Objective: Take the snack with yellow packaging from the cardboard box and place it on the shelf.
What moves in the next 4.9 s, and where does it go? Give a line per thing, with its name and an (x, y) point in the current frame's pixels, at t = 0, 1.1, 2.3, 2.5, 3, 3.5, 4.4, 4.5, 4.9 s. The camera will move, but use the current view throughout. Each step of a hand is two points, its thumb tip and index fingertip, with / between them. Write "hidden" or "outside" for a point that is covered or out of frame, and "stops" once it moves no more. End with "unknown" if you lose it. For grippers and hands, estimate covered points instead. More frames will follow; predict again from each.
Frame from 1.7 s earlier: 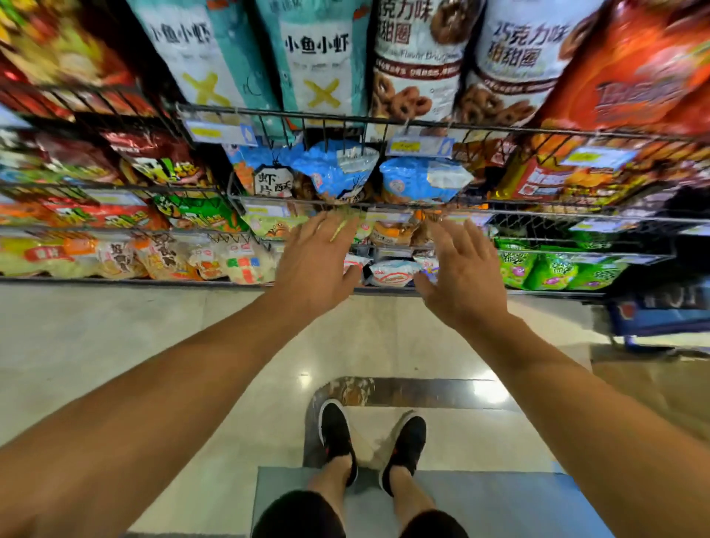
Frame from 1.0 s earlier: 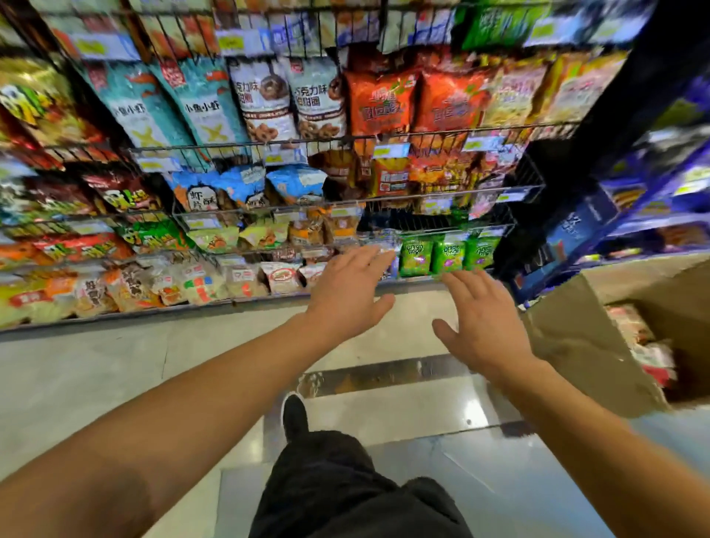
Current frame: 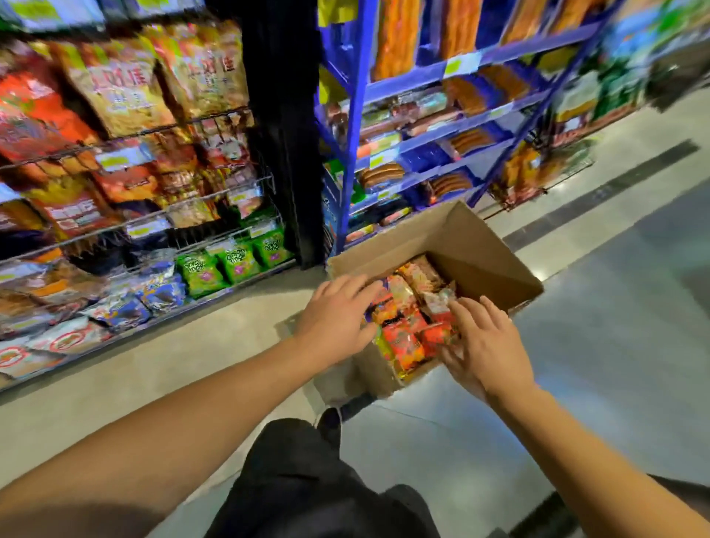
yellow and red snack bag: (384, 346) (384, 346) (399, 313) (410, 297) (410, 295) (407, 308) (444, 295) (444, 298) (438, 303)
yellow and red snack bag: hidden hidden (400, 291) (400, 291) (400, 291) (376, 326) (416, 295) (416, 299) (413, 302)
left hand: (376, 322)/(378, 277) (439, 312)/(413, 302) (400, 311)/(377, 308) (403, 296)/(377, 303) (416, 303)/(404, 305) (381, 343)/(353, 346) (407, 314)/(395, 312) (405, 319)/(388, 315) (407, 326)/(399, 343)
right hand: (437, 353)/(452, 309) (485, 295)/(471, 284) (416, 332)/(404, 309) (420, 310)/(415, 296) (416, 300)/(412, 298) (408, 315)/(410, 312) (441, 302)/(452, 298) (440, 304)/(451, 301) (434, 308)/(444, 307)

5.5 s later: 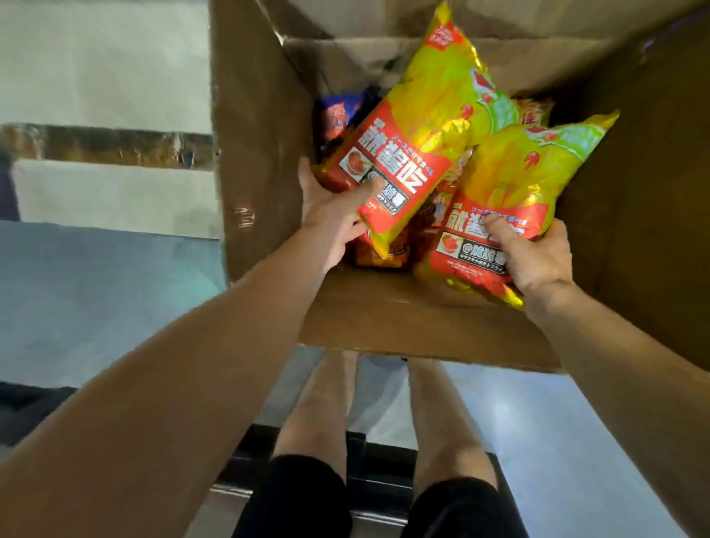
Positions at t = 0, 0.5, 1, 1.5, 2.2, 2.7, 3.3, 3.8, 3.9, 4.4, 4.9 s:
yellow and red snack bag: (505, 205) hidden hidden hidden hidden hidden hidden hidden hidden outside outside
yellow and red snack bag: (416, 133) hidden hidden hidden hidden hidden hidden outside outside outside outside
left hand: (387, 186)/(320, 162) (168, 497)/(48, 301) unknown

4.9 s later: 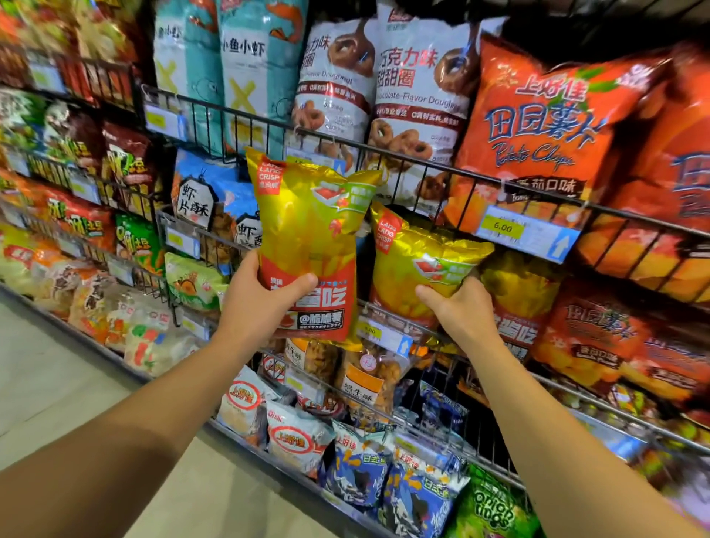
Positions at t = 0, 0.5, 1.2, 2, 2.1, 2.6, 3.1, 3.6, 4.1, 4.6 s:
yellow and red snack bag: (419, 272) (413, 272) (429, 283) (429, 283) (429, 283) (429, 283) (428, 274) (418, 272) stops
yellow and red snack bag: (311, 246) (308, 254) (344, 283) (575, 311) (570, 309) (528, 311) (537, 308) (527, 308) (523, 312) (499, 312)
left hand: (314, 274)/(289, 252) (310, 282)/(284, 258) (339, 325)/(310, 279) (453, 370)/(447, 302) (449, 371)/(445, 306) (435, 383)/(437, 318) (443, 306)/(415, 233) (414, 287)/(400, 225) (424, 290)/(408, 233) (422, 292)/(416, 237)
right hand: (416, 285)/(429, 276) (426, 261)/(468, 261) (440, 285)/(461, 276) (549, 351)/(617, 292) (534, 347)/(592, 294) (495, 343)/(554, 292) (499, 339)/(570, 300) (499, 335)/(554, 301) (524, 317)/(607, 296) (507, 288)/(538, 289)

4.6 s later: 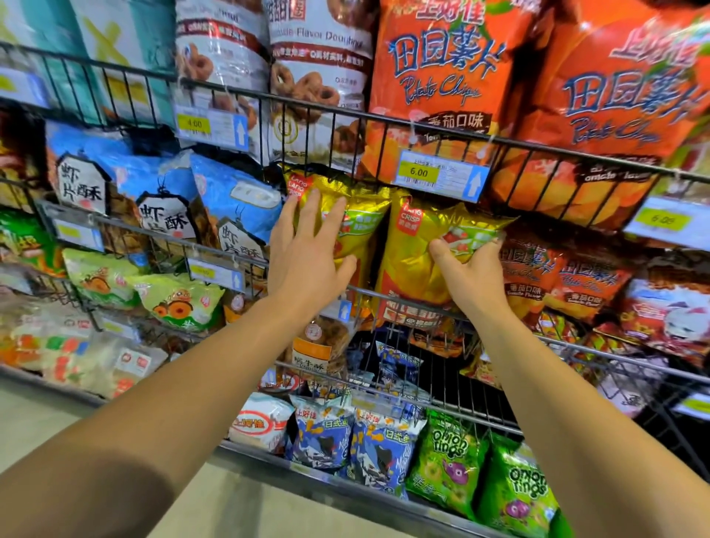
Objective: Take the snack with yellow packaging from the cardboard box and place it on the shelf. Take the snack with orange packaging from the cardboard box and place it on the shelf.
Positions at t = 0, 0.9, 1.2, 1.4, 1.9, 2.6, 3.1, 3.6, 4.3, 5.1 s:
left hand: (351, 251)/(337, 194) (400, 251)/(412, 205) (347, 246)/(344, 190) (346, 260)/(343, 213) (335, 217)/(348, 193) (330, 263)/(329, 217) unknown
right hand: (433, 235)/(463, 234) (439, 239)/(448, 256) (443, 237)/(470, 239) (440, 238)/(473, 243) (438, 238)/(467, 247) (406, 293)/(453, 244) unknown

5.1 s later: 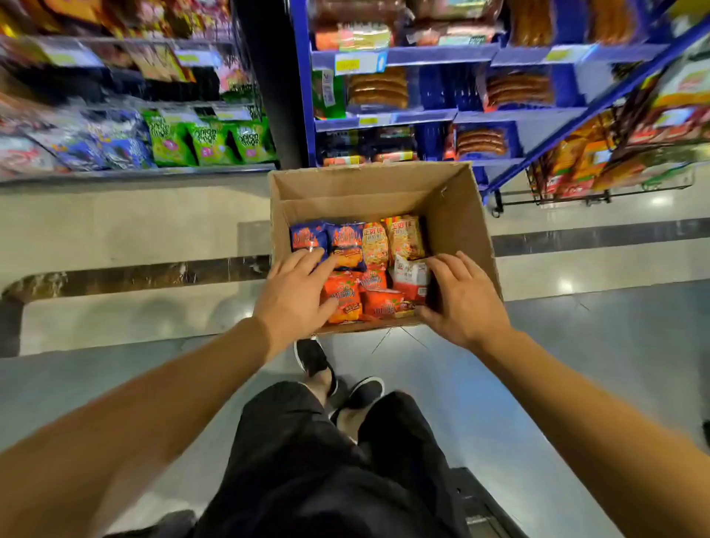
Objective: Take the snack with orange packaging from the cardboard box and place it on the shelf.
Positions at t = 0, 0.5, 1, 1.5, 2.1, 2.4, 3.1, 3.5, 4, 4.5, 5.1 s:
orange potato chip bag: (343, 297) (343, 297) (343, 297) (342, 293) (365, 266) (358, 275) (377, 281) (386, 247) (393, 212) (311, 231) (13, 197)
orange potato chip bag: hidden hidden hidden hidden (349, 273) (349, 273) (345, 283) (341, 245) (253, 201) outside hidden
left hand: (337, 296)/(333, 252) (365, 286)/(350, 267) (358, 296)/(350, 275) (362, 298)/(352, 275) (363, 266)/(352, 256) (350, 272)/(345, 265) (347, 298)/(332, 294) (338, 262)/(320, 260) (272, 213)/(251, 208) (58, 316)/(43, 299) outside
right hand: (408, 306)/(427, 261) (411, 290)/(414, 264) (382, 302)/(382, 281) (379, 305)/(378, 284) (368, 255)/(380, 232) (358, 268)/(367, 263) (369, 276)/(380, 273) (376, 243)/(394, 232) (375, 209)/(413, 188) (285, 253)/(326, 203) outside

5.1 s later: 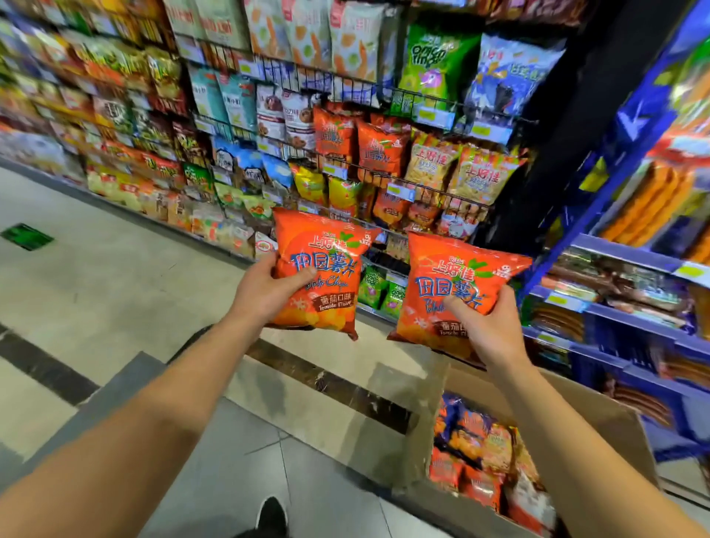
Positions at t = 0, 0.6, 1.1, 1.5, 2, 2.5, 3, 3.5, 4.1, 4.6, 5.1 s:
orange potato chip bag: (453, 297) (406, 229) (416, 210) (412, 217) (419, 224) (422, 215) (421, 217) (418, 217) stops
orange potato chip bag: (319, 273) (307, 187) (354, 174) (358, 193) (360, 222) (367, 220) (368, 220) (367, 222) (370, 227) (396, 222) (378, 216)
left hand: (320, 267)/(302, 257) (313, 210)/(304, 207) (350, 197)/(342, 195) (359, 213)/(354, 207) (360, 222)/(359, 217) (365, 214)/(364, 212) (366, 215)/(363, 211) (364, 216)/(362, 213) (371, 224)/(367, 218) (384, 232)/(380, 207) (365, 241)/(369, 219)
right hand: (443, 294)/(478, 278) (396, 235)/(415, 227) (407, 224)/(423, 213) (404, 228)/(420, 219) (412, 233)/(424, 227) (417, 216)/(439, 215) (418, 218)/(437, 219) (411, 221)/(423, 207) (411, 225)/(420, 215) (402, 226)/(418, 216) (386, 217)/(396, 219)

